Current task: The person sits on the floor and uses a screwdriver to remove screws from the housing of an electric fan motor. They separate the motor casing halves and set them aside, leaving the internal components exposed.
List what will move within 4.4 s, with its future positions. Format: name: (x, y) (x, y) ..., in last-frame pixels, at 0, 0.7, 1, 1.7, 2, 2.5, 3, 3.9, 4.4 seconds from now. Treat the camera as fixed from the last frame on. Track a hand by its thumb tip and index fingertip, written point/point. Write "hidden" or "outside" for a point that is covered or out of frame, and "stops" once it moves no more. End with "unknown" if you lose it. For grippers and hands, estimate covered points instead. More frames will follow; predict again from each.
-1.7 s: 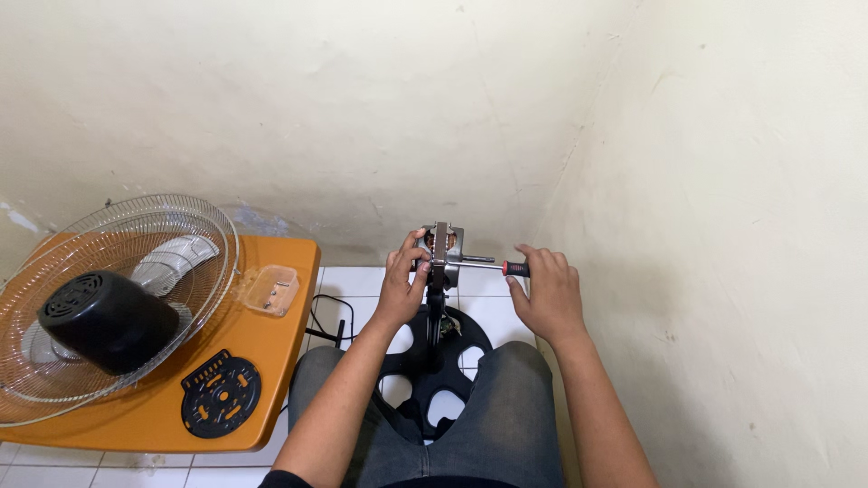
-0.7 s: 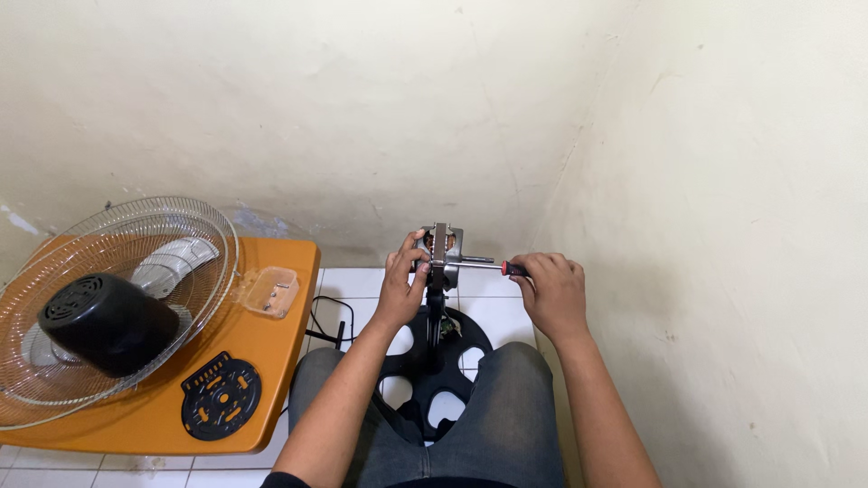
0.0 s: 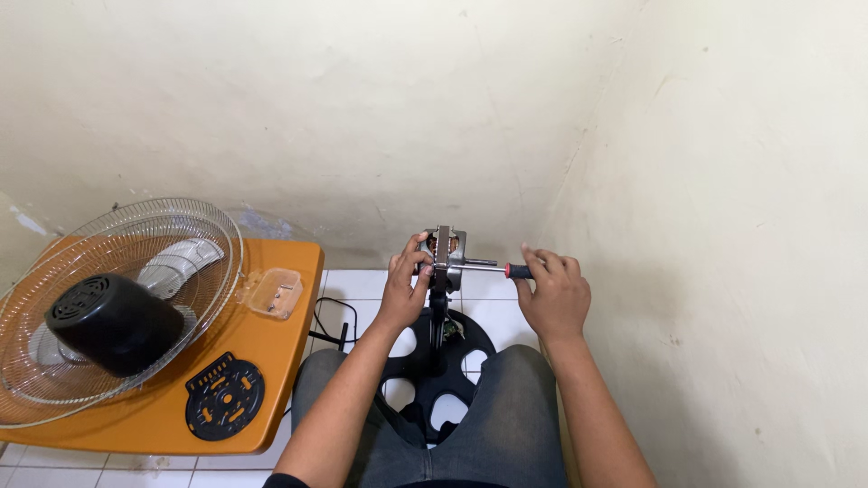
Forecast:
screwdriver with red and black handle: (505, 270) (505, 272) (505, 274) (505, 278) (510, 282) (450, 230) (431, 224) stops
left hand: (430, 269)/(429, 262) (430, 269)/(430, 262) (429, 269)/(429, 264) (430, 269)/(429, 262) (429, 269)/(430, 262) (429, 268)/(430, 262) (429, 268)/(430, 261) (390, 259)/(392, 255) (370, 292)/(369, 292)
right hand: (515, 276)/(523, 251) (522, 280)/(525, 270) (517, 284)/(513, 270) (517, 286)/(516, 276) (515, 284)/(522, 279) (442, 234)/(446, 229) (435, 231)/(433, 216) (441, 232)/(441, 227) (437, 232)/(437, 229)

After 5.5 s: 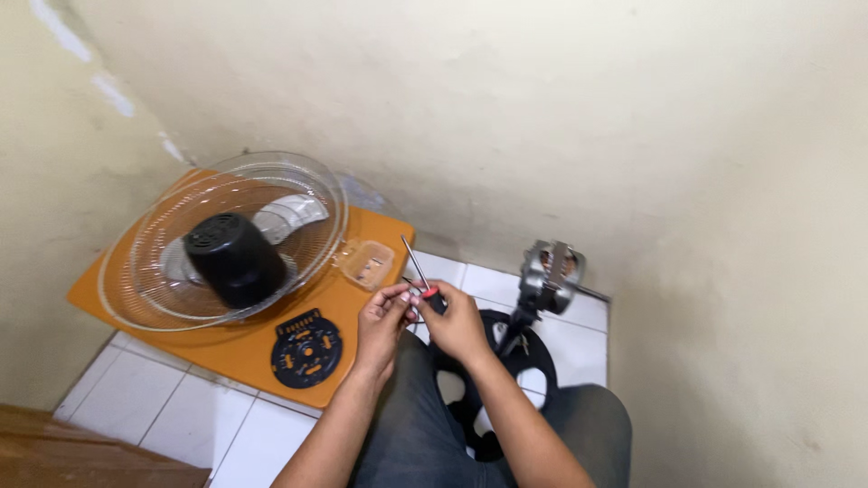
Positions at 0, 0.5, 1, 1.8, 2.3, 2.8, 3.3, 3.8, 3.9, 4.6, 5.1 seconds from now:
screwdriver with red and black handle: (426, 285) (397, 283) (387, 283) (400, 276) (444, 274) (521, 231) (534, 223) (533, 230) (537, 230) (536, 235) (535, 237)
left hand: (404, 295)/(409, 288) (379, 283)/(380, 279) (371, 274)/(371, 266) (395, 271)/(399, 267) (447, 271)/(456, 271) (539, 243)/(530, 234) (554, 232)/(546, 229) (556, 235)/(540, 236) (555, 235)/(539, 239) (555, 235)/(533, 245) (557, 236)/(534, 247)
right hand: (413, 297)/(417, 283) (386, 297)/(384, 281) (381, 300)/(376, 271) (400, 293)/(404, 273) (445, 314)/(463, 268) (602, 243)/(585, 240) (579, 228)/(556, 228) stops

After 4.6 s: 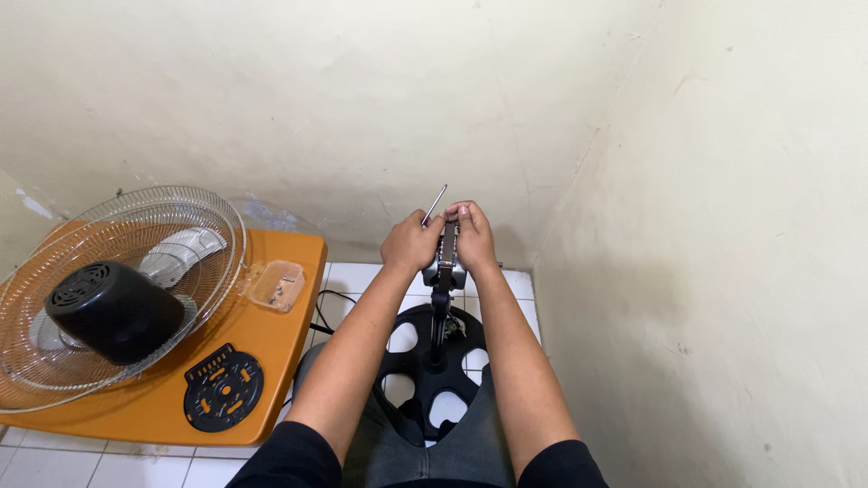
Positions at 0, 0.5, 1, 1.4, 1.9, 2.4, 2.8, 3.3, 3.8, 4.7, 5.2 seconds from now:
left hand: (441, 216)/(427, 230) (442, 217)/(429, 231) (442, 217)/(430, 232) (446, 219)/(434, 232) (460, 229)/(435, 234) stops
right hand: (462, 207)/(450, 213) (463, 206)/(452, 211) (462, 206)/(453, 213) (462, 209)/(453, 207) (474, 225)/(472, 215) (460, 274)/(466, 260) (458, 271)/(462, 262) (456, 271)/(458, 265) (455, 271)/(462, 263) (464, 274)/(467, 264) (462, 274)/(467, 265)

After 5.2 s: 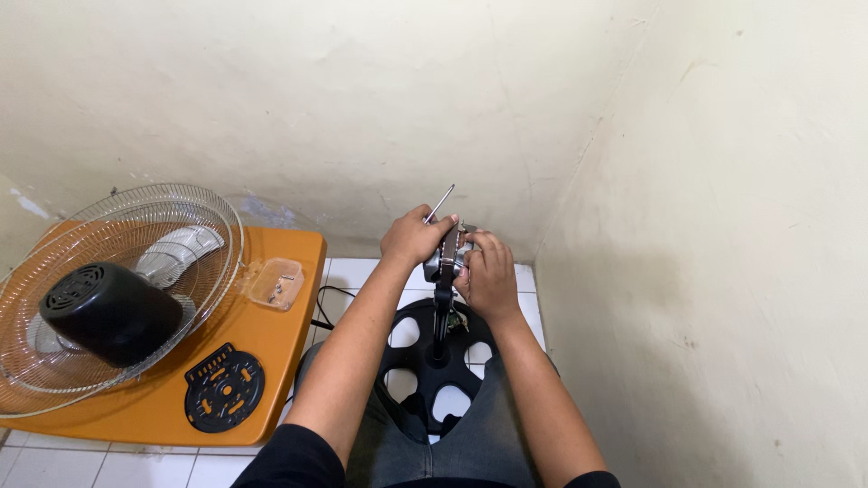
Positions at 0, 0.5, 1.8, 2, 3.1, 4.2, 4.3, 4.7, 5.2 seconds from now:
screwdriver with red and black handle: (429, 218) (427, 218) (424, 213) (404, 209) (272, 330) (284, 323) (289, 321) (319, 294) (406, 243)
left hand: (456, 219)/(433, 228) (455, 219)/(433, 230) (434, 199)/(433, 220) (425, 202)/(417, 213) (293, 318)/(302, 311) (292, 313)/(289, 292) (299, 309)/(301, 297) (336, 286)/(339, 282) (421, 239)/(421, 226)
right hand: (463, 268)/(468, 260) (476, 271)/(478, 262) (482, 243)/(480, 240) (479, 242)/(480, 236) (301, 306)/(294, 299) (288, 284)/(279, 271) (290, 281)/(280, 265) (316, 254)/(313, 238) (440, 206)/(430, 201)

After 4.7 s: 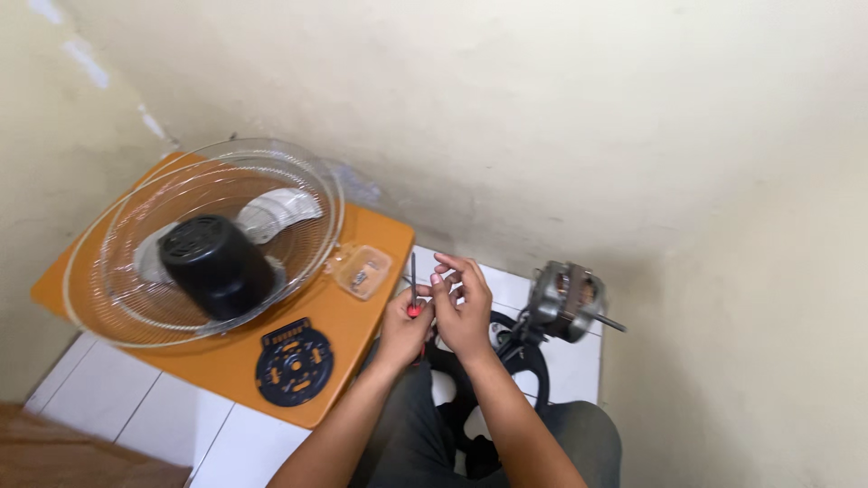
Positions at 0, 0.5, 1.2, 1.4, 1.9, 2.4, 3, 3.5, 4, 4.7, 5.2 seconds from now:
screwdriver with red and black handle: (414, 305) (549, 298) (575, 256) (573, 249) (562, 250) (552, 255) (560, 251) (558, 249) (556, 250) (557, 246) (553, 253)
metal fan motor on black stand: (567, 301) (560, 307) (553, 296) stops
left hand: (434, 301)/(437, 296) (569, 299)/(573, 283) (585, 256)/(574, 257) (588, 254)/(573, 253) (587, 250)/(567, 253) (582, 246)/(558, 255) (581, 248)/(553, 262) (575, 248)/(551, 262) stops
right hand: (436, 275)/(437, 256) (589, 255)/(577, 245) (578, 257)/(563, 254) (593, 256)/(567, 254) (587, 258)/(573, 259) (584, 259)/(572, 257) (581, 257)/(571, 262) (585, 256)/(570, 266) stops

